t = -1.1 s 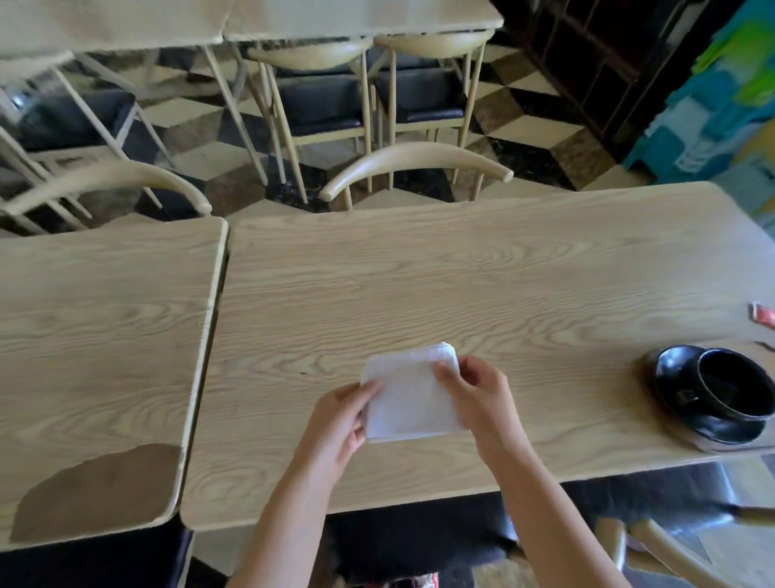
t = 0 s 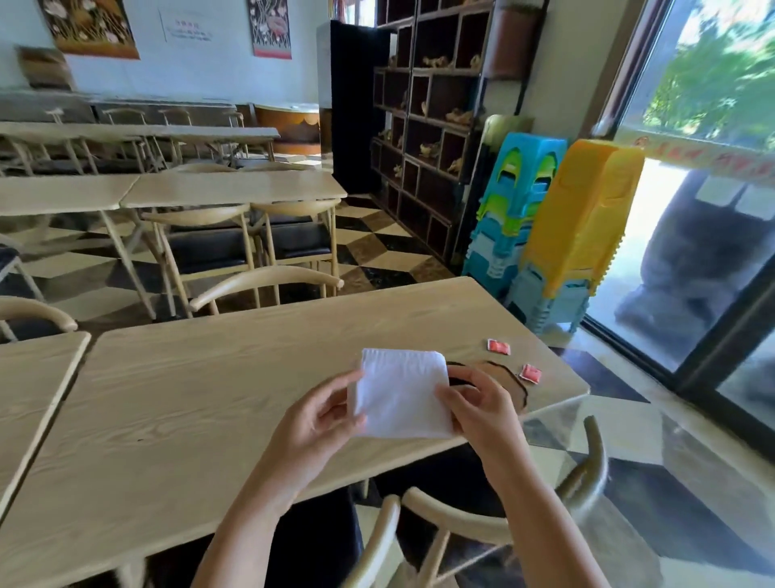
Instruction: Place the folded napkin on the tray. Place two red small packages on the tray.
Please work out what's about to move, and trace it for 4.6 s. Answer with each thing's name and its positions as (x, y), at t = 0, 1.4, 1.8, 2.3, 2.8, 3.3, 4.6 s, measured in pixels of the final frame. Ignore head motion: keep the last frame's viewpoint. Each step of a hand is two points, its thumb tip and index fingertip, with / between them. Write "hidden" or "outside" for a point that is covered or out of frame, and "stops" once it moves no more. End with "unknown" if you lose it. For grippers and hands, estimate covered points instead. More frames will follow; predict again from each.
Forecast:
white folded napkin: (402, 393) (542, 358) (506, 372) (499, 375) (487, 375) stops
small red packet: (498, 347) (498, 347) (498, 347) (498, 347) (498, 347) (498, 347) (521, 320)
small red packet: (530, 373) (530, 373) (530, 373) (530, 373) (530, 373) (530, 373) (571, 283)
left hand: (375, 422)/(367, 370) (523, 378)/(521, 348) (497, 395)/(488, 369) (527, 406)/(507, 386) (513, 404)/(492, 388) (518, 401)/(494, 385) (536, 305)/(541, 300)
right hand: (438, 385)/(435, 373) (567, 369)/(554, 342) (527, 374)/(513, 359) (520, 377)/(508, 364) (510, 375)/(497, 368) (508, 376)/(496, 367) (570, 275)/(565, 275)

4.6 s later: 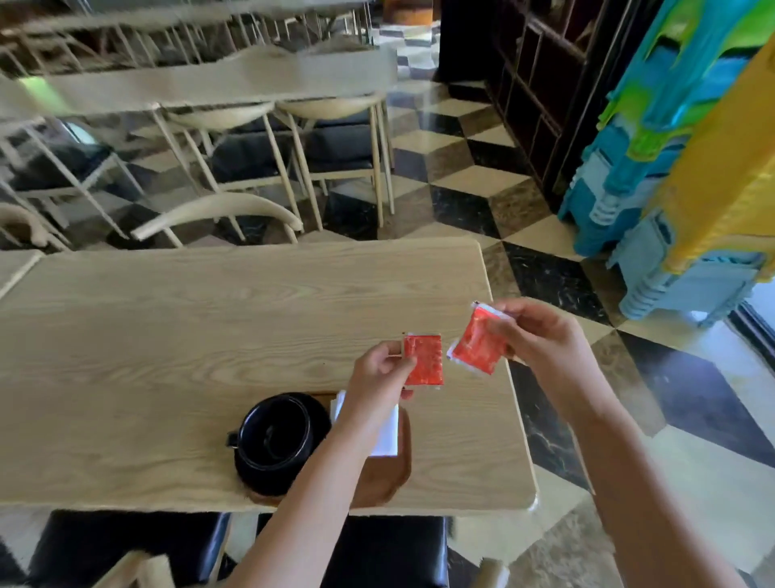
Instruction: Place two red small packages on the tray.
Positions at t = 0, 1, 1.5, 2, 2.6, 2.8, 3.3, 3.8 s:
small red packet: (423, 360) (408, 212) (351, 229) (360, 273) (350, 435) (351, 471) (359, 481) (358, 480)
small red packet: (481, 338) (396, 215) (312, 238) (333, 290) (345, 436) (349, 470) (359, 481) (358, 480)
left hand: (413, 356)/(420, 352) (315, 242)/(300, 210) (293, 237)/(295, 235) (299, 294)/(293, 259) (313, 428)/(320, 420) (325, 463)/(328, 458) (336, 475)/(336, 469) (339, 482)/(333, 467)
right hand: (486, 321)/(479, 317) (399, 248)/(406, 231) (396, 246)/(374, 180) (376, 280)/(369, 292) (365, 433)/(361, 435) (363, 463)/(360, 464) (380, 468)/(379, 472) (378, 469)/(380, 473)

